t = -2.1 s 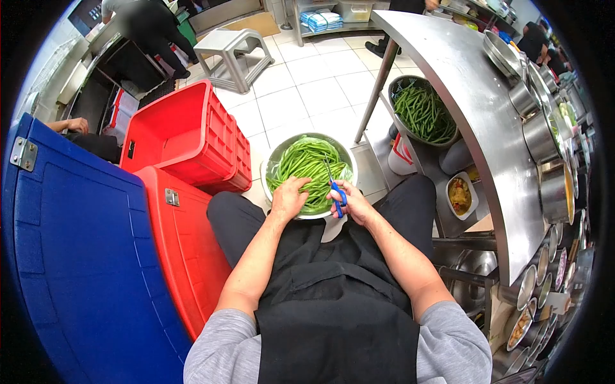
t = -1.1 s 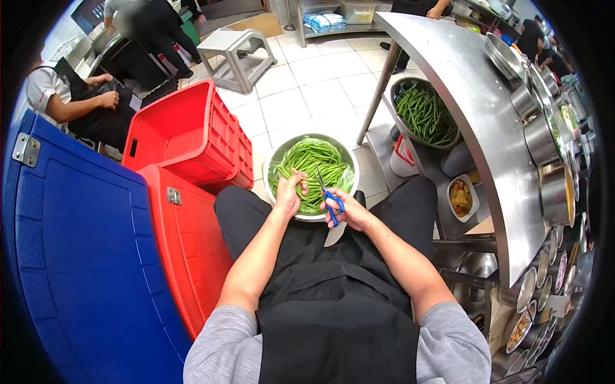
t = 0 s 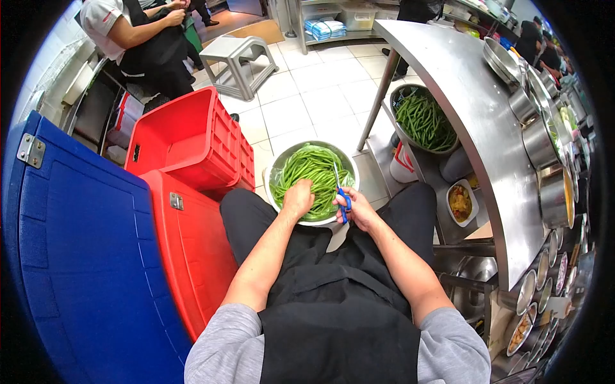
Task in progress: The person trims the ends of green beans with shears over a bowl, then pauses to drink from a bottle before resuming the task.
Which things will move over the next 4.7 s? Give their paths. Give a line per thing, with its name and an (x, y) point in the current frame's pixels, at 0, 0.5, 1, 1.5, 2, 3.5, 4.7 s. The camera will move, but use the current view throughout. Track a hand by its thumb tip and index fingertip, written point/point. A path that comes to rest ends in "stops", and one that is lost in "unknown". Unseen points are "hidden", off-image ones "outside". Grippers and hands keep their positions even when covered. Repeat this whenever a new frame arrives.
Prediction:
blue-handled shears: (341, 194) (335, 196) (332, 198) (328, 201) (330, 200) (335, 195) (330, 198)
left hand: (311, 194)/(309, 186) (306, 189)/(305, 179) (308, 188)/(305, 181) (295, 176)/(295, 173) (297, 177)/(297, 174) (314, 186)/(310, 179) (298, 174)/(296, 172)
right hand: (338, 197)/(337, 191) (335, 201)/(332, 194) (330, 206)/(329, 196) (329, 205)/(324, 200) (327, 207)/(325, 198) (332, 202)/(331, 191) (330, 204)/(325, 196)

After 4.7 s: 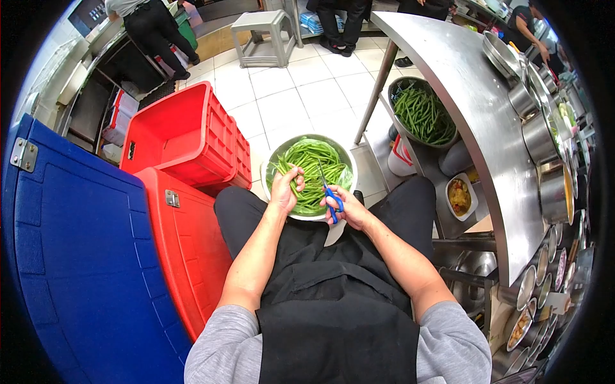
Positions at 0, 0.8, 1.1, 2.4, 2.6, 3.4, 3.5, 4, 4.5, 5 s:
bunch of green beans: (287, 173) (298, 171) (301, 170) (268, 160) (269, 165) (284, 172) (284, 171) (285, 171) (285, 171) (290, 174)
left hand: (295, 168)/(293, 167) (312, 175)/(307, 166) (312, 170)/(306, 164) (276, 154)/(276, 154) (272, 157)/(274, 157) (289, 165)/(293, 163) (289, 165)/(293, 164) (290, 165)/(294, 164) (290, 166)/(294, 165) (310, 181)/(308, 172)

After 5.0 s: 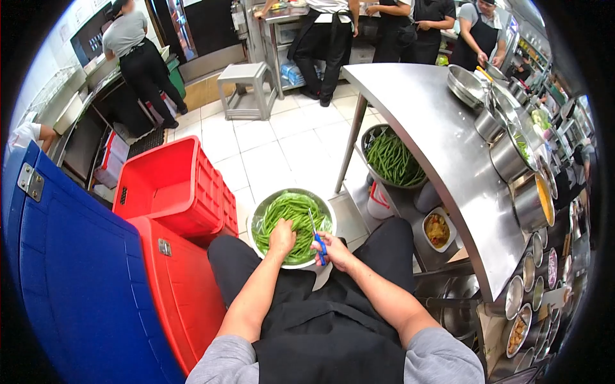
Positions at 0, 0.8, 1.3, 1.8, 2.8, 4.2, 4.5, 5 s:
left hand: (293, 231)/(290, 223) (289, 233)/(284, 226) (280, 225)/(280, 223) (280, 223)/(281, 221) (296, 233)/(292, 227) (282, 223)/(282, 221) (277, 220)/(278, 218) (289, 224)/(288, 222)
right hand: (313, 244)/(314, 234) (311, 247)/(308, 238) (309, 249)/(306, 242) (308, 250)/(304, 243) (315, 242)/(314, 235) (310, 248)/(309, 239) stops

